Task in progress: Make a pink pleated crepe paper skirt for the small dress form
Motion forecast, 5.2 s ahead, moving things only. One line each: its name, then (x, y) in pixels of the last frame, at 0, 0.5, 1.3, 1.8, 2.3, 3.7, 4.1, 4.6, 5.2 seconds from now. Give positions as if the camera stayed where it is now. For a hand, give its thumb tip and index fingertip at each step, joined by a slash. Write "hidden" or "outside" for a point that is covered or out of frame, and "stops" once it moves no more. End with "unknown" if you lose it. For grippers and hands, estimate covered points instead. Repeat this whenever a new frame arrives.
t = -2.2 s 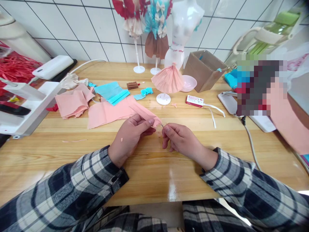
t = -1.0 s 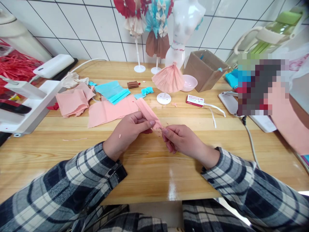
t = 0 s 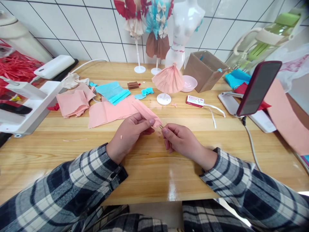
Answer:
right hand: (161, 129)/(165, 139) (164, 124)/(166, 138) (164, 125)/(166, 139) (163, 127)/(164, 139) (162, 129)/(166, 140) (162, 130)/(169, 143) (161, 131)/(169, 144) (161, 129)/(165, 142) (162, 129)/(166, 141)

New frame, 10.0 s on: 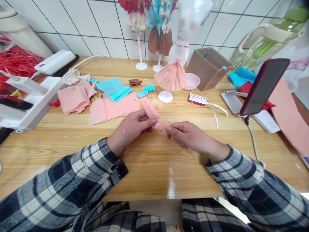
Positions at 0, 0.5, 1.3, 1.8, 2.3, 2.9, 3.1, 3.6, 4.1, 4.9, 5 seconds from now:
pink crepe paper strip: (151, 111) (152, 114) (152, 113) (152, 113) (152, 113) (137, 111) (144, 108) (147, 153) (157, 163) (154, 116) (150, 115)
black thread snips: (166, 128) (165, 130) (165, 128) (166, 128) (166, 129) (179, 120) (178, 115) (171, 112) (174, 113) (191, 118) (191, 118)
left hand: (159, 121)/(156, 121) (160, 124)/(158, 124) (160, 122)/(157, 122) (161, 123)/(157, 123) (161, 123)/(157, 123) (147, 113)/(148, 112) (154, 118)/(155, 119) (146, 135)/(150, 144) (152, 139)/(161, 152) (158, 128)/(157, 108) (154, 119)/(157, 111)
right hand: (165, 129)/(168, 140) (165, 129)/(169, 141) (165, 128)/(169, 141) (165, 127)/(169, 141) (164, 129)/(171, 142) (171, 121)/(173, 123) (175, 118)/(173, 112) (173, 115)/(171, 114) (176, 116)/(172, 115) (147, 114)/(156, 118) (146, 115)/(152, 119)

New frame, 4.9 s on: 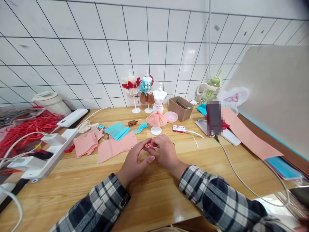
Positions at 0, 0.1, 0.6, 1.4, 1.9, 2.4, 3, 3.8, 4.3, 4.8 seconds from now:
pink crepe paper strip: (150, 147) (147, 146) (146, 146) (148, 145) (151, 139) (151, 140) (150, 137) (151, 138) (133, 129) (119, 131)
black thread snips: (173, 144) (173, 144) (173, 144) (173, 144) (173, 144) (173, 144) (173, 144) (173, 144) (162, 146) (176, 139)
left hand: (153, 155)/(151, 141) (150, 149)/(151, 143) (153, 152)/(152, 148) (147, 145)/(148, 143) (138, 139)/(140, 144) (144, 143)/(144, 140) (138, 140)/(136, 144) (150, 152)/(144, 138) (127, 135)/(127, 134) (115, 134)/(112, 132)
right hand: (145, 146)/(151, 148) (144, 147)/(149, 149) (151, 148)/(151, 151) (158, 141)/(158, 145) (165, 134)/(166, 139) (166, 134)/(165, 139) (169, 132)/(169, 136) (168, 133)/(167, 136) (167, 142)/(164, 135) (168, 156)/(167, 141)

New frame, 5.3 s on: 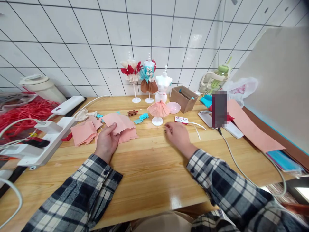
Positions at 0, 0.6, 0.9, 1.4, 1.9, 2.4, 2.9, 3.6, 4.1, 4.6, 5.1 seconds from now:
left hand: (118, 124)/(113, 123) (119, 125)/(115, 121) (119, 125)/(116, 122) (120, 126)/(118, 122) (120, 125)/(119, 122) (122, 126)/(120, 123) (122, 126)/(120, 123) (123, 126)/(121, 123) (123, 125)/(123, 122) stops
right hand: (165, 128)/(164, 126) (160, 129)/(160, 130) (158, 128)/(159, 129) (162, 127)/(163, 127) (157, 151)/(149, 146) (154, 152)/(151, 151) (154, 152)/(153, 155) (155, 157)/(153, 159) (191, 90)/(188, 89) (187, 96)/(188, 96) (155, 150)/(150, 148)

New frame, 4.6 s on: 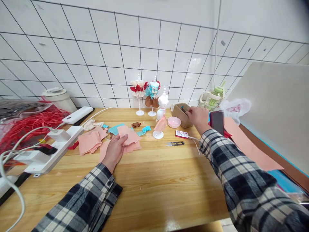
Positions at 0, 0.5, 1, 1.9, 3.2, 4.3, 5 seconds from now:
right hand: (188, 111)/(189, 112) (157, 162)/(153, 160) (169, 167)/(161, 158) (163, 197)/(156, 197) (150, 196)/(147, 184) (164, 181)/(163, 187) (196, 106)/(195, 106)

